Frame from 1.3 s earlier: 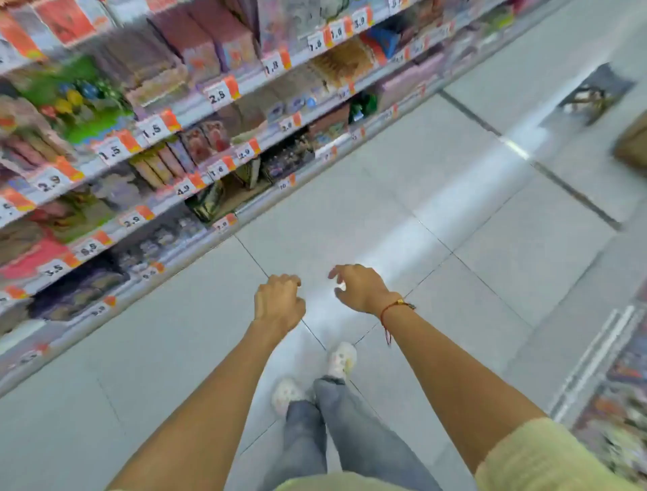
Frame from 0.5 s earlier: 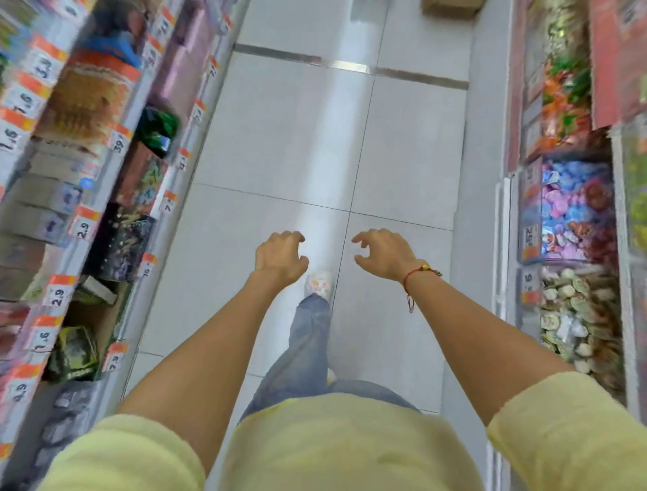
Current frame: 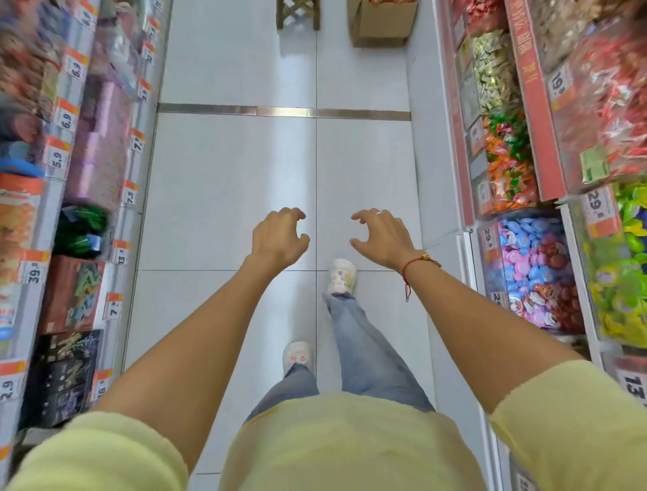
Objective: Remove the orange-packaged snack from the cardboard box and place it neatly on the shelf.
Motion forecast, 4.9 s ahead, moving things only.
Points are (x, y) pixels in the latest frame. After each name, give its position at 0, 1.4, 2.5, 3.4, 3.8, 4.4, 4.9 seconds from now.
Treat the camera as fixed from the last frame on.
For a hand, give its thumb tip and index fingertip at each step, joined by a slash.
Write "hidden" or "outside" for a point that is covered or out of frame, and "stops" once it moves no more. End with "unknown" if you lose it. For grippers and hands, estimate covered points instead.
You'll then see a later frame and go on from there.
left hand: (300, 231)/(300, 211) outside outside outside outside outside outside
right hand: (353, 236)/(356, 215) outside outside outside outside outside outside

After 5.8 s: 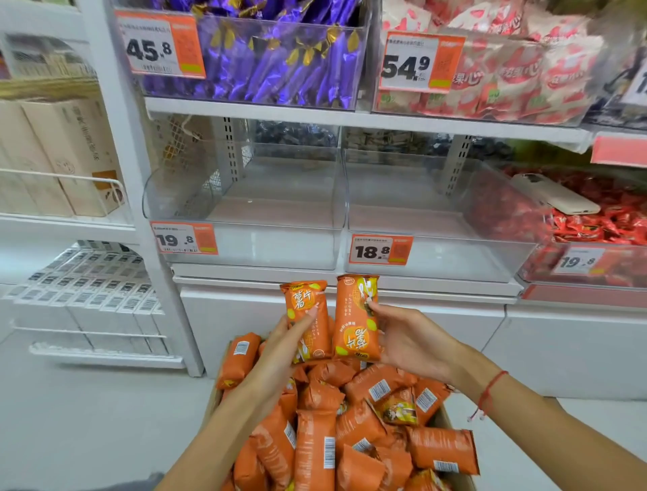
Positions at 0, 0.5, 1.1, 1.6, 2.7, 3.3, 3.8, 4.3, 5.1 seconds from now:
orange snack packet: (306, 321) (307, 257) (310, 180) (311, 186) (373, 179) (360, 201) (360, 204) (358, 196) (358, 196)
orange snack packet: (358, 316) (371, 273) (377, 193) (358, 193) hidden (357, 175) stops
left hand: (319, 312)/(317, 304) (316, 243)/(315, 243) (313, 170)/(310, 172) (316, 175)/(316, 176) (368, 167)/(362, 158) (358, 220)/(352, 172) (355, 222)/(351, 174) (356, 206)/(351, 182) (339, 373)/(335, 341)
right hand: (362, 308)/(341, 312) (372, 291)/(372, 265) (370, 189)/(377, 180) (350, 194)/(364, 190) (374, 187)/(369, 178) (357, 203)/(363, 201) (351, 202)/(360, 198) (376, 195)/(374, 187) (395, 407)/(373, 383)

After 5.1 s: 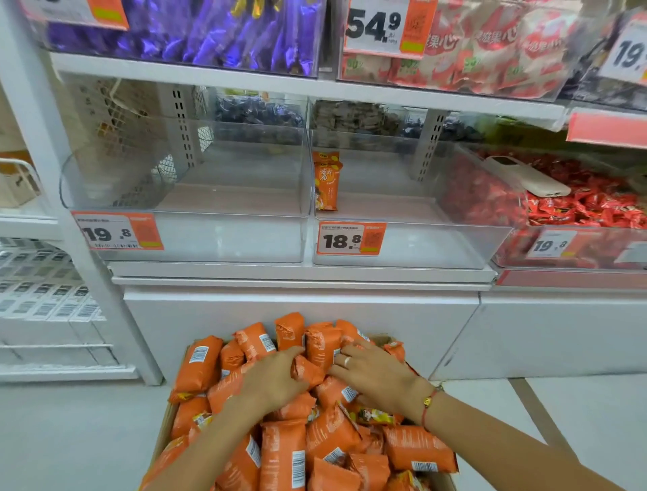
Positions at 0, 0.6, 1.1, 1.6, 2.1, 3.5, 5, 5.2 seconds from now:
orange snack packet: (339, 390) (339, 298) (368, 232) (359, 184) (329, 199) (327, 177) stops
orange snack packet: (306, 372) (290, 311) (274, 243) (269, 169) (272, 172) (331, 204) (327, 200) (327, 200)
left hand: (310, 375)/(305, 339) (271, 281)/(288, 296) (306, 228)/(296, 224) (265, 150)/(272, 156) (269, 155)/(278, 157) (328, 217)/(315, 160) (259, 355)/(263, 335) (261, 356)/(265, 344)
right hand: (371, 407)/(347, 383) (341, 293)/(323, 300) (366, 224)/(343, 235) (348, 177)/(356, 176) (320, 194)/(333, 189) (324, 204)/(327, 178) (318, 353)/(326, 322) (310, 359)/(320, 329)

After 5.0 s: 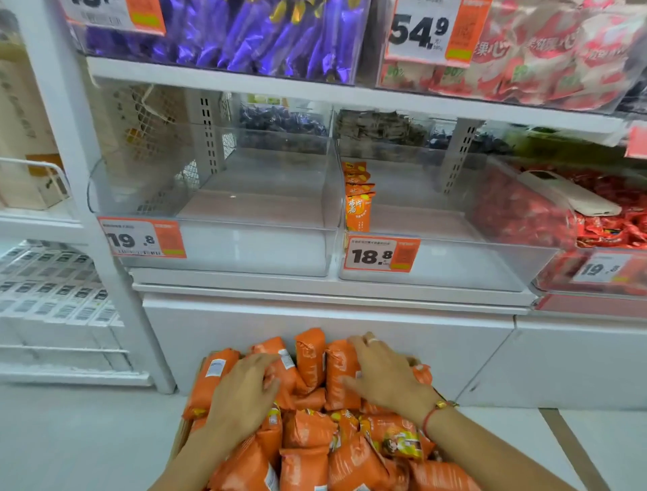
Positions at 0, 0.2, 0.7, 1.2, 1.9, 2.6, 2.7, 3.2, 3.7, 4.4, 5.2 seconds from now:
orange snack packet: (310, 356) (310, 356) (310, 356) (305, 348) (389, 290) (373, 200) (378, 189) (408, 205) (386, 194) (362, 218) (362, 212)
orange snack packet: (278, 366) (278, 370) (287, 339) (265, 342) (336, 294) (291, 180) (297, 188) (356, 174) (281, 179) (322, 196) (371, 208)
left hand: (277, 373)/(281, 351) (279, 374)/(283, 360) (291, 334)/(292, 338) (286, 356)/(267, 335) (375, 291)/(362, 273) (319, 203)/(313, 187) (324, 207)/(320, 201) (381, 176)/(376, 170) (300, 179)/(301, 194) (334, 215)/(323, 202) (370, 233)/(342, 165)
right hand: (340, 374)/(348, 341) (330, 380)/(341, 348) (313, 353)/(315, 319) (292, 357)/(305, 337) (370, 263)/(366, 256) (374, 194)/(372, 177) (388, 182)/(393, 166) (370, 245)/(367, 212) (373, 190)/(374, 182) (363, 220)/(362, 205) (372, 197)/(372, 193)

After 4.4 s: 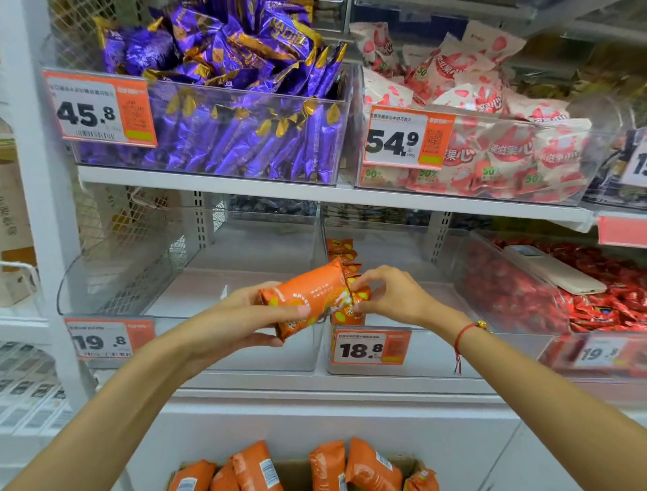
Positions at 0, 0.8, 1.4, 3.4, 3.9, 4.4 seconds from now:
orange snack packet: (306, 298) (358, 300) (353, 319) stops
left hand: (318, 319)/(308, 296) (358, 328)/(328, 255) (351, 335)/(333, 262) (352, 331)/(331, 263) outside/(282, 477) outside/(265, 489)
right hand: (351, 306)/(349, 289) (359, 288)/(358, 280) (349, 321)/(354, 313) (363, 276)/(363, 257) (369, 484)/(354, 484) outside

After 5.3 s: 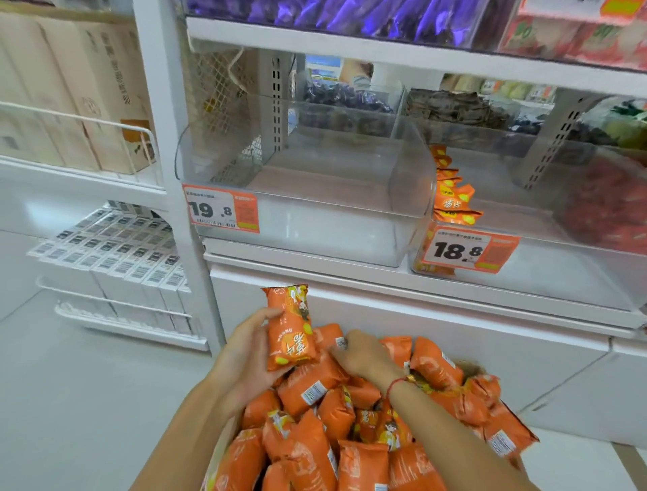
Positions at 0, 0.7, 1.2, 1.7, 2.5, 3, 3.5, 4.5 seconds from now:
orange snack packet: (330, 342) (457, 341) (540, 323) (603, 289) (473, 179) (463, 173) (457, 170) hidden
orange snack packet: (289, 326) (355, 325) (435, 306) (435, 234) (377, 151) (384, 149) (384, 148) (493, 158)
left hand: (287, 314)/(310, 317) (370, 337)/(360, 310) (470, 331)/(416, 290) (473, 225)/(411, 208) (385, 140)/(366, 135) (393, 140)/(376, 132) (391, 142)/(375, 130) (522, 108)/(477, 99)
right hand: (328, 341)/(346, 344) (432, 346)/(424, 339) (493, 324)/(495, 284) (575, 244)/(527, 261) (461, 185)/(470, 160) (450, 174)/(466, 185) (448, 173)/(463, 173) (485, 173)/(485, 144)

